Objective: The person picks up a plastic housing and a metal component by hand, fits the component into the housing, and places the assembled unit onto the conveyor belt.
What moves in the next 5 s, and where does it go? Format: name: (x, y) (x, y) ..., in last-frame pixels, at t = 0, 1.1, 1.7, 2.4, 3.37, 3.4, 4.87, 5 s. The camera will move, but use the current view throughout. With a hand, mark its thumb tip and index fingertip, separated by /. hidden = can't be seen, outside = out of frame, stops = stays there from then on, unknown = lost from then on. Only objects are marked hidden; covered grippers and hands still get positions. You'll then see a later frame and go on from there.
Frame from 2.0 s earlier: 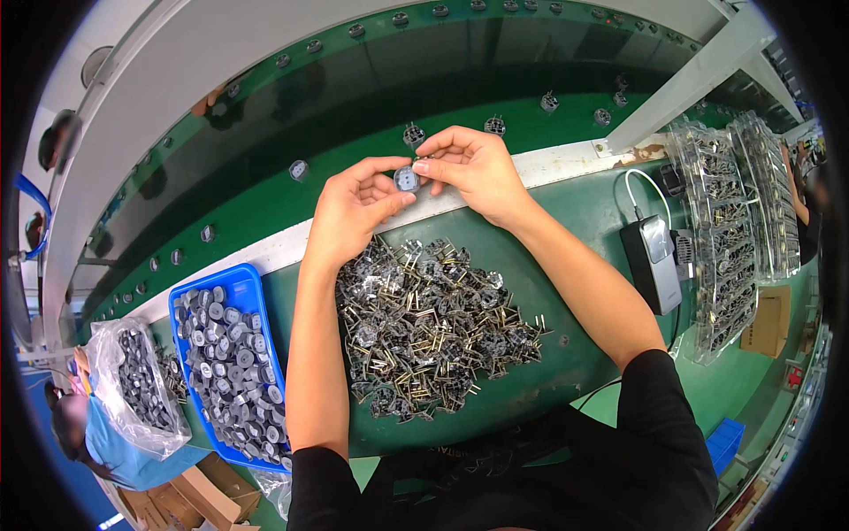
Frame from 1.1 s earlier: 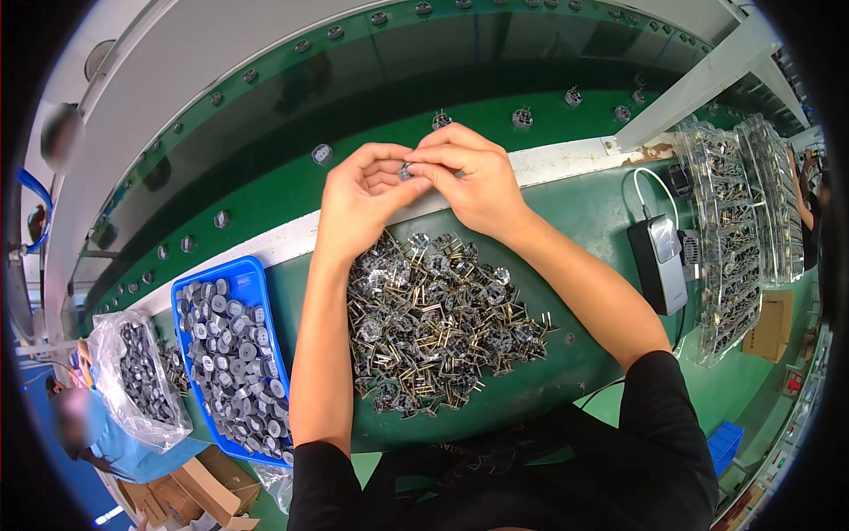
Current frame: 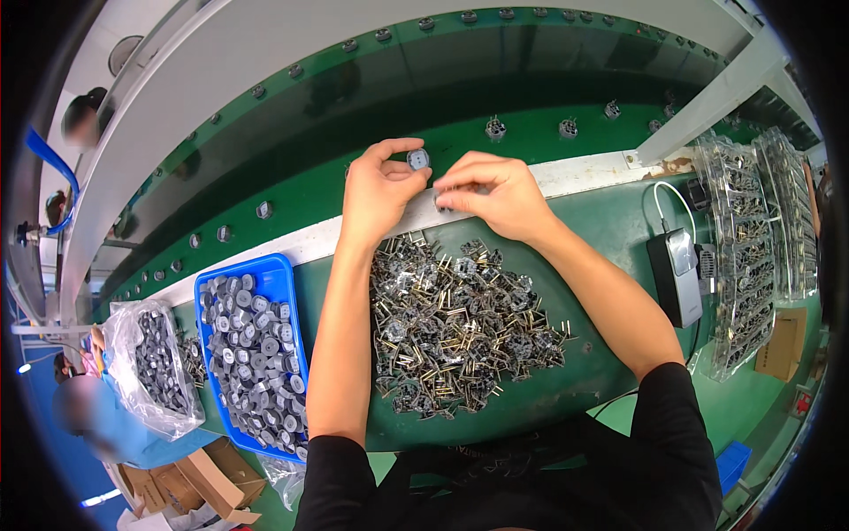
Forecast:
metal pronged component: (442, 203) (429, 163) hidden hidden hidden hidden hidden hidden
gray round plastic housing: hidden hidden hidden hidden (424, 183) (429, 179) (455, 175) (459, 165)
metal pronged component: hidden hidden (435, 220) (447, 209) (439, 191) (440, 185) (438, 183) (441, 175)
left hand: (423, 176)/(417, 152) (422, 161)/(419, 152) (285, 278)/(277, 264) (284, 327)/(276, 310) (398, 187)/(401, 173) (403, 185)/(405, 171) (435, 196)/(436, 169) (434, 189)/(434, 159)
right hand: (443, 204)/(437, 189) (445, 183)/(446, 170) (448, 218)/(444, 209) (450, 219)/(442, 206) (444, 185)/(441, 178) (445, 179)/(441, 173) stops

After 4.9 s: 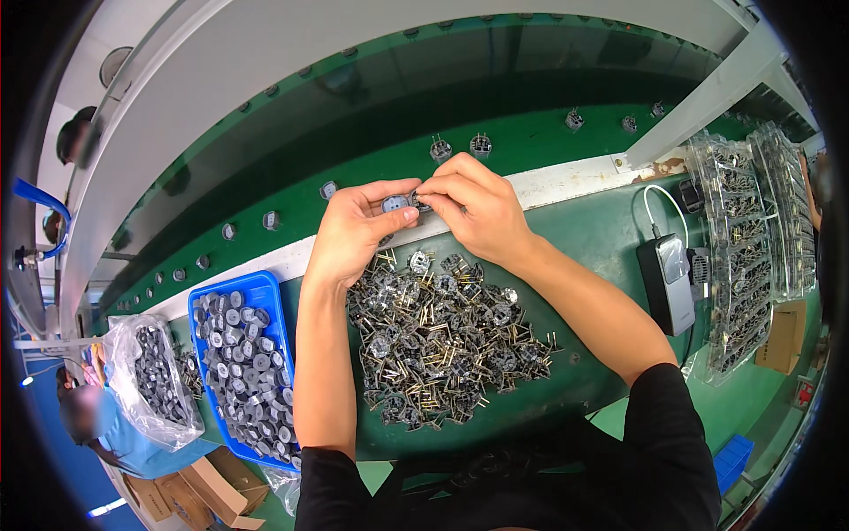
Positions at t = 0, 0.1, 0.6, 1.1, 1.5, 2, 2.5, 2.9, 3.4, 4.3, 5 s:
gray round plastic housing: (419, 202) (422, 193) (539, 116) (575, 114) (619, 114) stops
gray round plastic housing: (394, 204) (391, 198) (338, 190) (349, 189) (359, 189) (372, 188) (399, 186) (405, 180) (412, 184) hidden (427, 116)
metal pronged component: (386, 239) (386, 239) (386, 239) (386, 239) (389, 230) (418, 191) (421, 184) (409, 169) (413, 181) hidden hidden
gray round plastic housing: hidden hidden hidden hidden hidden hidden (321, 202) (321, 202) (321, 202) hidden (415, 180)
metal pronged component: hidden hidden hidden hidden hidden hidden hidden hidden hidden (431, 252) (396, 248)
left hand: (415, 212)/(417, 183) (413, 205)/(414, 174) (341, 167)/(356, 155) (377, 219)/(366, 205) (350, 260)/(342, 236) (373, 186)/(378, 165) (386, 181)/(404, 162) (386, 185)/(392, 159) (400, 192)/(400, 164) (419, 155)/(418, 135) (411, 190)/(417, 169)
right hand: (427, 197)/(426, 191) (423, 195)/(426, 187) (539, 116)/(554, 113) (477, 151)/(464, 127) (405, 234)/(393, 227) (418, 197)/(407, 180) (422, 175)/(413, 166) (421, 172)/(421, 165) (420, 183)/(425, 174) (429, 250)/(429, 244) (412, 246)/(402, 231)

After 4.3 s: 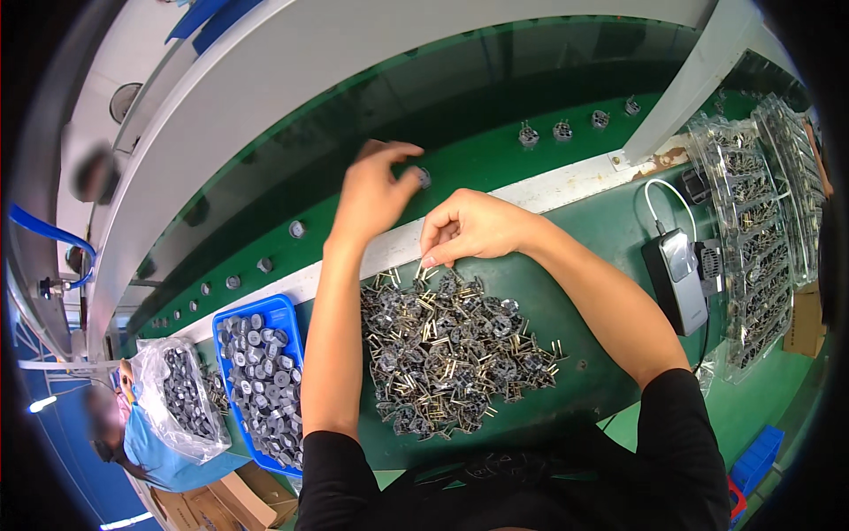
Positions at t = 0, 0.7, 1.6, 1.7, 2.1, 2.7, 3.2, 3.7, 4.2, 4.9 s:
gray round plastic housing: hidden (403, 203) (415, 196) (419, 194) (427, 196) (428, 196) (470, 174) stops
metal pronged component: (427, 269) (397, 267) (441, 181) (441, 181) (435, 192) (434, 193) hidden hidden hidden hidden
metal pronged component: hidden hidden hidden hidden hidden hidden hidden (456, 195) (463, 178) (492, 166)
left hand: (411, 175)/(409, 154) (407, 209)/(411, 188) (426, 204)/(416, 176) (432, 203)/(422, 172) (433, 206)/(421, 166) (433, 206)/(425, 168) (402, 208)/(404, 181) (412, 200)/(410, 186) (416, 205)/(411, 197) (422, 205)/(418, 198)
right hand: (424, 268)/(426, 262) (412, 265)/(401, 251) (441, 182)/(443, 176) (440, 183)/(440, 177) (444, 187)/(444, 182) (443, 190)/(443, 185) (461, 263)/(439, 265) (463, 194)/(450, 190) (472, 174)/(462, 170) (486, 208)/(479, 197)

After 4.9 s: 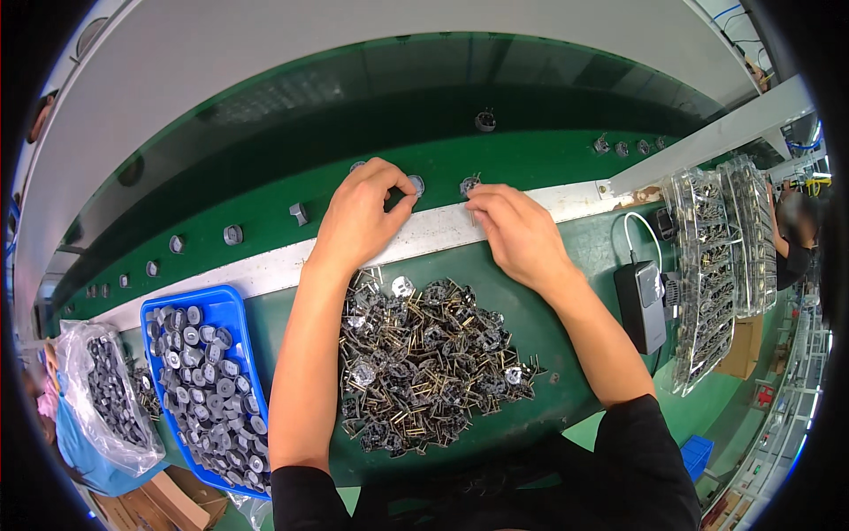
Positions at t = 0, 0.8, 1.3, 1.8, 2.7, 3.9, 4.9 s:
gray round plastic housing: (414, 186) (426, 181) (473, 173) (479, 173) (571, 146) stops
metal pronged component: (493, 173) (532, 169) (480, 169) (484, 170) hidden hidden hidden
gray round plastic housing: hidden hidden hidden hidden (501, 163) (473, 232) (410, 140)
metal pronged component: hidden hidden hidden hidden (529, 176) (442, 222) hidden
left hand: (407, 200)/(405, 191) (444, 181)/(439, 157) (474, 182)/(466, 161) (477, 182)/(469, 160) (453, 180)/(458, 155) (442, 241)/(446, 205) (383, 125)/(377, 112)
right hand: (480, 215)/(475, 203) (532, 174)/(519, 151) (488, 163)/(485, 160) (495, 163)/(492, 161) (542, 161)/(540, 154) (459, 218)/(456, 210) (373, 270)/(362, 257)

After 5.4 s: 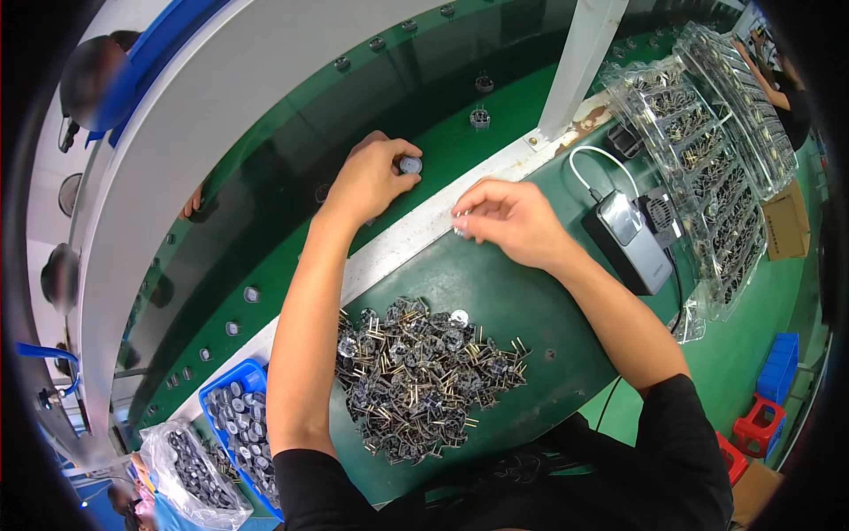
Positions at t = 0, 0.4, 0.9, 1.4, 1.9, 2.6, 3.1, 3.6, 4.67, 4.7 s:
gray round plastic housing: (410, 166) (455, 207) (458, 213) (313, 202) (417, 135) stops
metal pronged component: (460, 224) (462, 204) (443, 208) hidden hidden hidden hidden hidden hidden hidden
gray round plastic housing: (353, 223) (353, 223) (353, 223) (353, 223) (402, 177) (426, 239) (438, 249) (361, 200) hidden hidden
metal pronged component: hidden hidden hidden (407, 303) (430, 237) (442, 233) (439, 246) hidden hidden hidden
gray round plastic housing: (305, 261) (305, 261) (305, 261) (305, 261) (305, 261) (305, 261) (305, 261) (305, 261) (389, 190) (390, 188)
left hand: (411, 180)/(413, 154) (455, 225)/(452, 192) (432, 217)/(434, 196) (303, 198)/(296, 188) (407, 188)/(408, 161) (446, 258)/(439, 222) (452, 259)/(442, 232) (360, 203)/(358, 186) (401, 200)/(399, 183) (400, 201)/(399, 180)
right hand: (458, 225)/(453, 221) (469, 201)/(469, 190) (457, 215)/(449, 201) (407, 297)/(407, 286) (442, 239)/(416, 224) (451, 229)/(451, 222) (456, 241)/(453, 235) (437, 265)/(426, 251) (452, 245)/(442, 239) (454, 240)/(444, 235)

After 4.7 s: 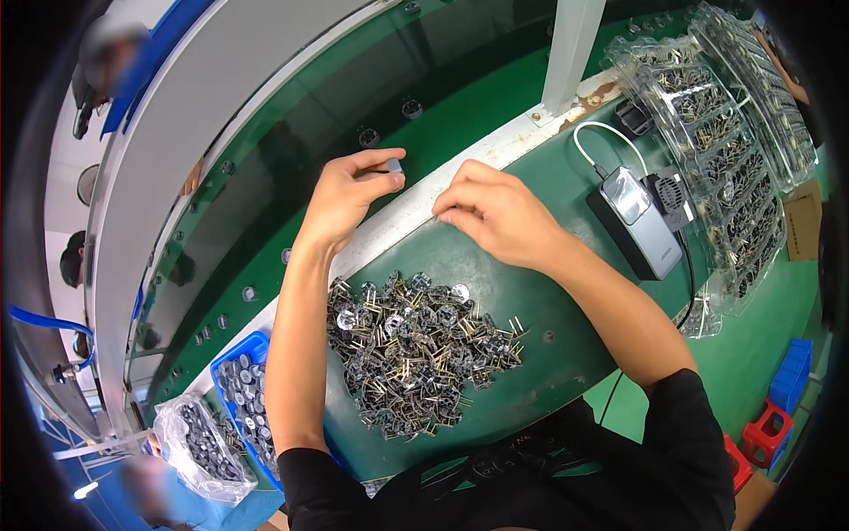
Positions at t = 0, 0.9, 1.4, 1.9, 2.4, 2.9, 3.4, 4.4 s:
gray round plastic housing: (393, 166) (430, 236) (342, 195) (309, 181) (314, 178) (321, 172) stops
gray round plastic housing: (279, 247) (279, 247) (279, 247) (279, 247) (355, 190) (402, 241) (400, 230) hidden
metal pronged component: hidden hidden hidden (428, 291) (437, 254) (426, 230) (412, 224) hidden
gray round plastic housing: (287, 256) (287, 256) (287, 256) (287, 256) (287, 256) (287, 256) (308, 239) (352, 207)
left hand: (400, 178)/(400, 158) (447, 245)/(422, 217) (331, 178)/(330, 167) (316, 182)/(311, 160) (367, 201)/(360, 176) (436, 250)/(426, 217) (399, 223)/(401, 203) (356, 215)/(353, 190)
right hand: (452, 216)/(442, 211) (437, 234)/(429, 220) (432, 262)/(420, 253) (438, 292)/(433, 287) (436, 261)/(424, 246) (436, 225)/(435, 215) (432, 235)/(417, 215) (428, 234)/(422, 230)

